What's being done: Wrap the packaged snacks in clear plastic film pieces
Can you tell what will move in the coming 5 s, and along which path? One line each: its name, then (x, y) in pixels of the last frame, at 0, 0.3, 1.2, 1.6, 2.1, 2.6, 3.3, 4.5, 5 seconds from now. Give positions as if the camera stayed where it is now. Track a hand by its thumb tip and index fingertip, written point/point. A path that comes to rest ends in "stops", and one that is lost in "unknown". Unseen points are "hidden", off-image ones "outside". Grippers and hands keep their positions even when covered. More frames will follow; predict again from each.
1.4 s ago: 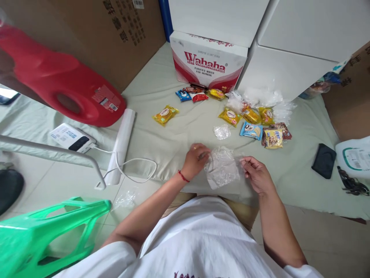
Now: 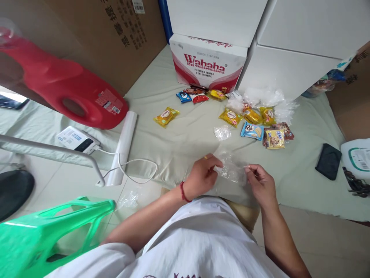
clear plastic film piece: (231, 169) (228, 167) (218, 156) (217, 157) (217, 157) (222, 155) (243, 166) (232, 163) (226, 155)
left hand: (213, 169)/(219, 170) (215, 153)/(212, 145) (194, 144)/(199, 143) (194, 146)/(201, 137) (195, 152)/(202, 148) (231, 161)/(224, 161) (232, 163)/(227, 163) (212, 147)/(210, 149) (205, 139)/(204, 140)
right hand: (246, 169)/(244, 169) (246, 179)/(243, 178) (234, 158)/(234, 159) (235, 158)/(234, 160) (230, 155)/(229, 156) (228, 165)/(225, 166) (241, 167)/(239, 164) (224, 179)/(220, 173) (212, 166)/(211, 168)

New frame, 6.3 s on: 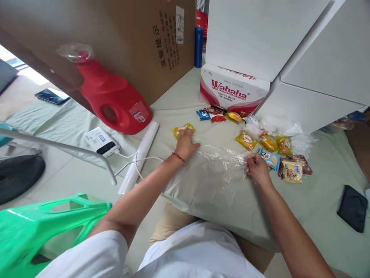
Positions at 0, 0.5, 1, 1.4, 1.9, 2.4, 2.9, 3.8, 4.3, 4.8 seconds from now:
clear plastic film piece: (219, 164) (221, 166) (215, 171) (218, 173) (220, 172) (219, 175) (219, 173) (219, 170) (221, 172) (218, 174)
dark brown chocolate snack packet: (218, 109) (218, 109) (218, 109) (218, 109) (218, 109) (218, 109) (218, 109) (212, 108) (220, 104) (217, 167)
light blue snack packet: (269, 159) (269, 159) (269, 159) (269, 159) (267, 176) (272, 186) (267, 163) hidden hidden (267, 162)
left hand: (198, 143)/(195, 134) (205, 168)/(209, 158) (195, 172)/(199, 160) (202, 162)/(208, 156) (232, 186)/(234, 169) (206, 171)/(210, 160) unknown

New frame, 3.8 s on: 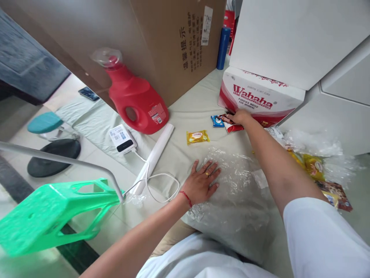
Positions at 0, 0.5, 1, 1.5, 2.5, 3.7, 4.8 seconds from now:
clear plastic film piece: (231, 185) (234, 188) (230, 189) (230, 189) (229, 190) (225, 189) (228, 193)
dark brown chocolate snack packet: (231, 114) (242, 112) (230, 181) (232, 182) (232, 186) (227, 183) (230, 184)
left hand: (219, 185)/(222, 171) (219, 185)/(222, 170) (215, 182)/(221, 168) (209, 182)/(215, 170) (210, 182)/(215, 170) (210, 182)/(215, 170) (186, 209)/(192, 210)
right hand: (227, 114)/(236, 115) (235, 121)/(240, 115) (230, 191)/(231, 174) (235, 191)/(232, 174) (232, 188)/(230, 183) (230, 191)/(227, 178) (250, 234)/(246, 234)

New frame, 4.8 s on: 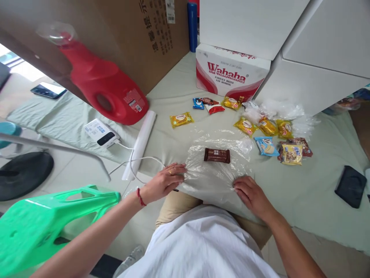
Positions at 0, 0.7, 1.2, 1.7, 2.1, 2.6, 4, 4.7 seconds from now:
clear plastic film piece: (216, 162) (219, 149) (215, 147) (218, 146) (214, 153) (215, 154) (220, 159) (220, 156)
left hand: (181, 183)/(186, 183) (201, 169)/(202, 165) (183, 140)/(181, 137) (212, 158)/(218, 153) (212, 159)/(216, 155) (201, 145)/(192, 139) (217, 162)/(214, 149) (217, 152)/(209, 139)
right hand: (238, 189)/(234, 190) (237, 143)/(237, 146) (241, 141)/(240, 144) (219, 133)/(219, 131) (223, 152)/(217, 152) (220, 168)/(210, 164) (223, 164)/(222, 163) (228, 161)/(229, 159)

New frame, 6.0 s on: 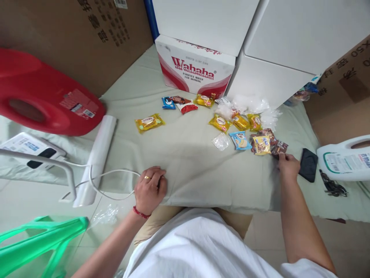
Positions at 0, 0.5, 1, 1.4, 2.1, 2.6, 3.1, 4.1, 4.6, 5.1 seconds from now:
clear plastic film piece: hidden (255, 102) (259, 96) (219, 152) (210, 164) (202, 163) (206, 163) (214, 156) (215, 170) (221, 161)
left hand: (162, 177)/(167, 174) (162, 178)/(167, 174) (159, 177)/(165, 176) (211, 164)/(199, 152) (198, 163)/(197, 165) (183, 155)/(178, 159) (197, 160)/(190, 165) (190, 162)/(188, 166) (212, 161)/(207, 163) (200, 155)/(197, 160)
right hand: (281, 152)/(283, 156) (254, 108)/(251, 107) (262, 106)/(263, 105) (223, 163)/(225, 163) (224, 164)/(220, 158) (217, 163)/(219, 160) (224, 164)/(225, 161) (222, 165)/(224, 163) (223, 176)/(224, 176) (240, 169)/(231, 167)

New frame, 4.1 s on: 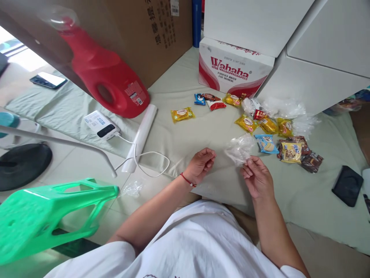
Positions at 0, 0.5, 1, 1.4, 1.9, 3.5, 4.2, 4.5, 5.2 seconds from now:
clear plastic film piece: (239, 151) (239, 165) (246, 157) (238, 151) (238, 150) (231, 147) (222, 154) (218, 157) (218, 158)
left hand: (218, 152)/(213, 157) (237, 156)/(231, 158) (227, 148)/(222, 153) (210, 146)/(209, 148) (207, 146)/(205, 147) (216, 146)/(212, 151) (195, 152)/(191, 152) (185, 150)/(182, 147) (208, 145)/(210, 136)
right hand: (247, 161)/(249, 160) (246, 172)/(247, 173) (265, 169)/(254, 167) (259, 159)/(258, 161) (258, 156)/(253, 157) unknown

